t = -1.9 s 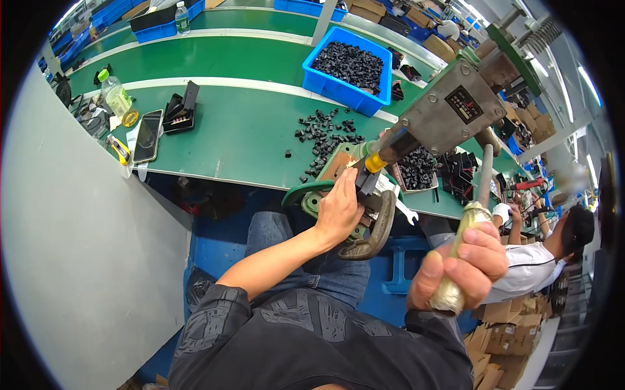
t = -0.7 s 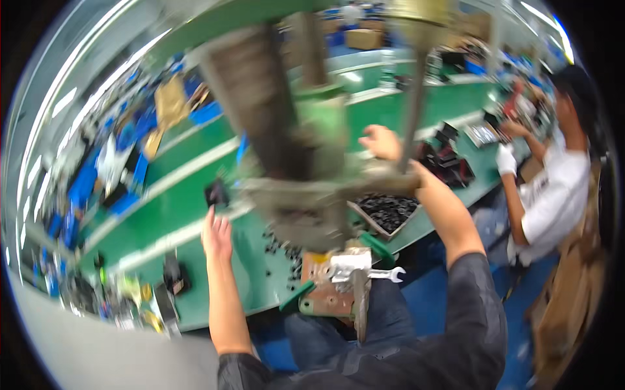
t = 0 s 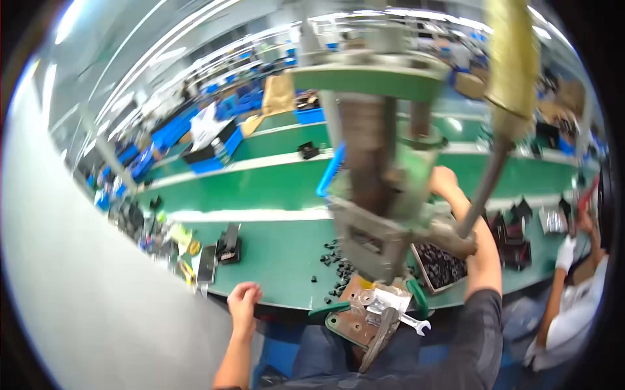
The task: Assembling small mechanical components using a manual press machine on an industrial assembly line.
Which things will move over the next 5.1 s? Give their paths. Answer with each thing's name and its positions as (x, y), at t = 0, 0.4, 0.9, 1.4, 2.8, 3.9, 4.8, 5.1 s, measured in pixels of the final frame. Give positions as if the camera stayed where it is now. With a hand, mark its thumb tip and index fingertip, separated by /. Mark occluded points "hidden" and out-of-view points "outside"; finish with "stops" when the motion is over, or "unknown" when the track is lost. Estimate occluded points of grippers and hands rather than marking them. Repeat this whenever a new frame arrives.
black plastic housing with wires: hidden (443, 266) (359, 370) outside (336, 356) (337, 365) (344, 311) (351, 309)
small black knob: hidden hidden hidden hidden (401, 330) (379, 351) (363, 285) (369, 285)
left hand: (252, 292)/(253, 289) (336, 311)/(340, 297) (344, 321)/(366, 304) (343, 341)/(359, 323) (350, 323)/(352, 307) (356, 344)/(354, 330) (361, 314)/(349, 286) (366, 315)/(356, 287)
right hand: (426, 181)/(427, 177) (427, 273)/(443, 262) (403, 365)/(408, 353) (371, 356)/(373, 354) (408, 328)/(403, 321) (385, 351)/(385, 350) (405, 336)/(407, 329) (401, 348)/(402, 340)

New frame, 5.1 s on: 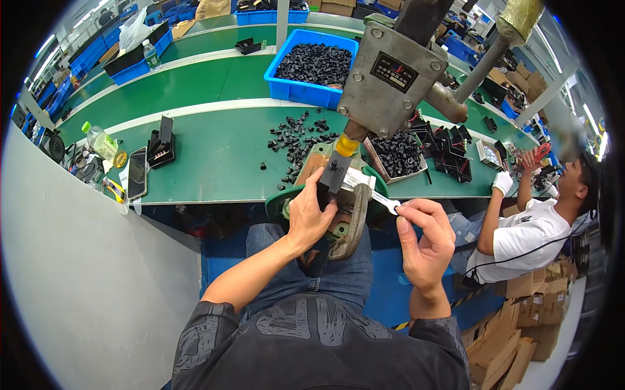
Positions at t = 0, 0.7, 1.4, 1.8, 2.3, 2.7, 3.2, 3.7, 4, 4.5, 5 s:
press lever with tape-wrapped handle: (521, 16) (549, 173) (416, 244) outside (520, 7) (512, 17) hidden hidden hidden outside outside
black plastic housing with wires: (247, 46) (247, 46) (247, 46) (247, 46) (247, 46) (247, 46) (247, 46) (246, 43) (234, 60) (263, 47) (263, 47)
black plastic housing with wires: (332, 181) (319, 190) (338, 176) (400, 207) (337, 336) (217, 154) (248, 111) stops
black plastic housing with wires: hidden hidden hidden hidden hidden hidden (369, 64) (369, 64) (369, 64) (359, 72) (353, 78)
small black knob: (334, 166) hidden hidden hidden (262, 172) (253, 139) hidden hidden hidden hidden hidden
left hand: (331, 200)/(320, 167) (338, 198)/(325, 166) (344, 205)/(337, 170) (309, 174)/(296, 147) (242, 199)/(258, 168) (233, 171)/(244, 147) (241, 57)/(235, 57) (252, 56)/(252, 57) (240, 75)/(240, 73) (251, 147)/(249, 142) (228, 168)/(227, 172)
right hand: (400, 217)/(402, 207) (530, 124)/(565, 126) (366, 239)/(387, 267) outside outside (495, 23)/(495, 21) (536, 56)/(537, 52) unknown

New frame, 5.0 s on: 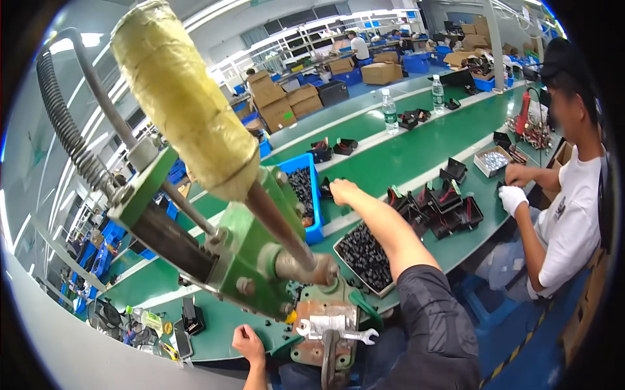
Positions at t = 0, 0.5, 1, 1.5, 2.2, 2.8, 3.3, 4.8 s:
black plastic housing with wires: (327, 189) (332, 179) (349, 313) (337, 366) outside outside (302, 375) (323, 374)
left hand: (246, 326)/(247, 328) (244, 325)/(247, 327) (341, 356)/(322, 326) (304, 380)/(310, 348) (310, 387)/(326, 367) (311, 388)/(307, 370) (269, 366)/(279, 353) (300, 374)/(293, 354)
right hand: (338, 197)/(336, 190) (336, 187)/(341, 180) (344, 368)/(353, 357) (372, 379)/(369, 368) outside outside (379, 249)/(380, 239) (347, 360)/(343, 358)

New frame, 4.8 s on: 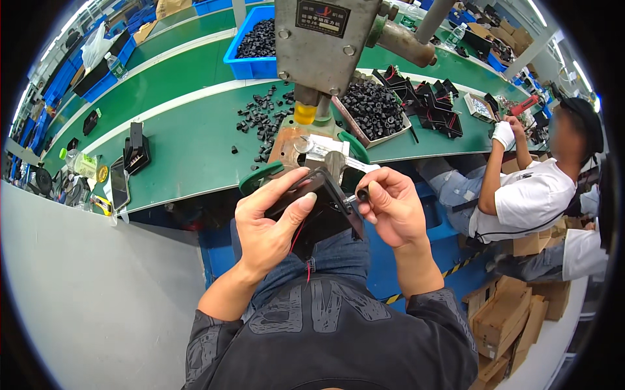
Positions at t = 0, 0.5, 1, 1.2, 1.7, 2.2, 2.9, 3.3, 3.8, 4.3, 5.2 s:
black plastic housing with wires: (317, 213) (328, 205) (292, 202) (244, 198) (203, 214) (204, 205) (290, 154) (293, 153) (288, 154) (287, 160) (284, 145)
small black knob: (363, 195) (345, 210) (270, 172) (242, 158) (216, 171) (224, 155) (293, 140) (299, 138) (305, 135) (303, 132) (301, 129)
left hand: (312, 198)/(302, 170) (315, 211)/(303, 184) (281, 209)/(261, 162) (256, 204)/(232, 165) (228, 213)/(195, 182) (190, 202)/(193, 180) (302, 168)/(279, 141) (308, 166)/(284, 135) (312, 169)/(290, 136) (316, 172)/(293, 139) (303, 164)/(285, 134)
right hand: (373, 185)/(363, 185) (347, 206)/(350, 202) (309, 185)/(318, 158) (275, 241)/(286, 192) (292, 216)/(276, 206) (286, 178)/(284, 164) (349, 197)/(352, 187) (355, 206)/(358, 197) unknown

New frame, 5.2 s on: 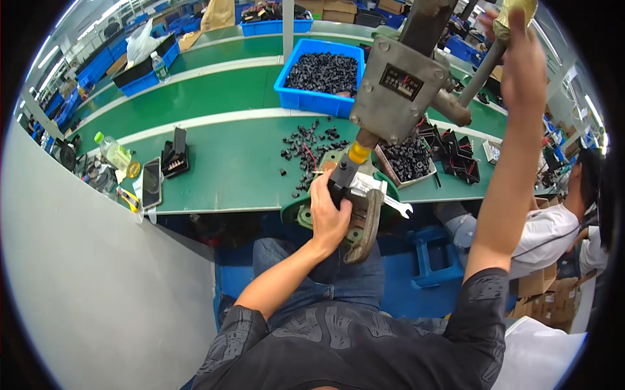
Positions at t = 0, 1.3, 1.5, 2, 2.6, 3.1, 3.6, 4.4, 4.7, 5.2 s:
black plastic housing with wires: (342, 179) (230, 75) stops
black plastic housing with wires: hidden hidden hidden (397, 199) (348, 242) (365, 246) (315, 216) (349, 224) (363, 230) (362, 230)
small black knob: hidden hidden hidden hidden hidden hidden hidden (401, 206) (401, 221) (395, 226)
left hand: (342, 198)/(330, 169) (268, 134)/(258, 123) (237, 132)/(237, 130) (373, 207)/(359, 177) (328, 213)/(345, 199) (352, 227)/(349, 198) (288, 191)/(306, 186) (334, 196)/(339, 189) (356, 201)/(357, 193) (357, 203)/(358, 196)
right hand: (521, 22)/(511, 17) (392, 99)/(398, 88) (393, 92)/(402, 81) (375, 239)/(387, 223) (385, 238)/(387, 220) (385, 237)/(387, 231) (396, 144)/(395, 137) (409, 198)/(399, 196) (411, 215)/(400, 212) (400, 224)/(398, 217)

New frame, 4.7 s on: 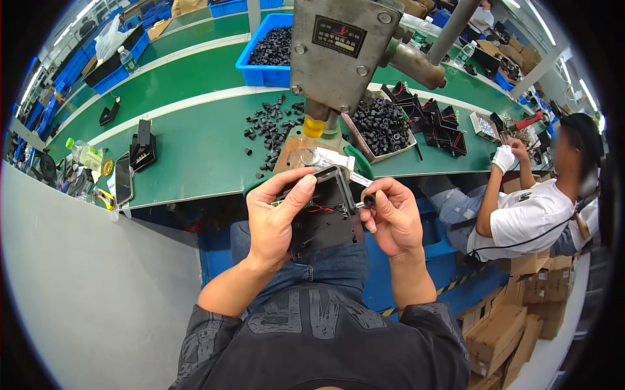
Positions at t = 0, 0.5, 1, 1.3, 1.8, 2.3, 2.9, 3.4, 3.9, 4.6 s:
black plastic housing with wires: (322, 213) (322, 212) (321, 213) (315, 197) (304, 224) (280, 207) (310, 157) (306, 162) (320, 157) (318, 164)
small black knob: (369, 201) (362, 207) (356, 204) (339, 168) hidden hidden hidden hidden hidden hidden
left hand: (311, 181)/(315, 170) (314, 183)/(317, 174) (311, 175)/(316, 172) (285, 175)/(287, 161) (306, 242)/(267, 172) (251, 188)/(260, 173) (322, 174)/(299, 147) (319, 178)/(296, 146) (321, 182)/(306, 144) (322, 187)/(302, 149)
right hand: (381, 194)/(368, 190) (368, 205)/(365, 196) (363, 198)/(361, 192) (330, 198)/(345, 178) (321, 201)/(326, 189) (314, 200)/(316, 174) (371, 204)/(376, 192) (477, 113)/(489, 76) unknown

